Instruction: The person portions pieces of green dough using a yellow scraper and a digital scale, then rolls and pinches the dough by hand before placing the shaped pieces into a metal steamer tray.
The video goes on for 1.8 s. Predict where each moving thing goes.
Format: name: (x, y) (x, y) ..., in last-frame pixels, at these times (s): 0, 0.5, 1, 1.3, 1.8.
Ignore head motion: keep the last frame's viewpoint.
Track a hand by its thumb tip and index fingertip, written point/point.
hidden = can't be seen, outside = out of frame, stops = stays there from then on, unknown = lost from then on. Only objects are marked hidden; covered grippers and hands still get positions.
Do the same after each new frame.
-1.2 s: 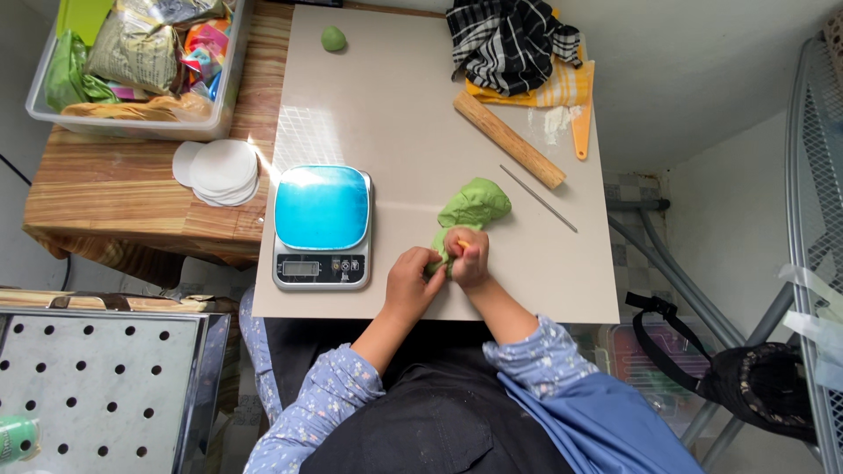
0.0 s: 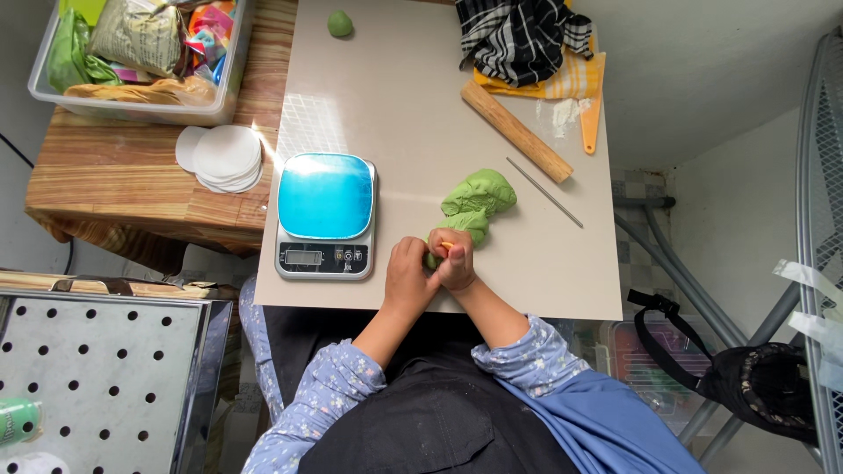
yellow dough scraper: (445, 246) (448, 225) (484, 256) (477, 239) (462, 205)
large lump of green dough: (476, 203) (482, 207) (474, 221) (476, 216) (478, 197)
left hand: (443, 267)/(428, 256) (437, 266)/(429, 254) (433, 279)/(440, 245) (434, 277)/(443, 250) (429, 284)/(454, 263)
right hand: (462, 247)/(444, 259) (464, 215)/(444, 238) (510, 252)/(476, 266) (499, 234)/(473, 251) (477, 196)/(460, 221)

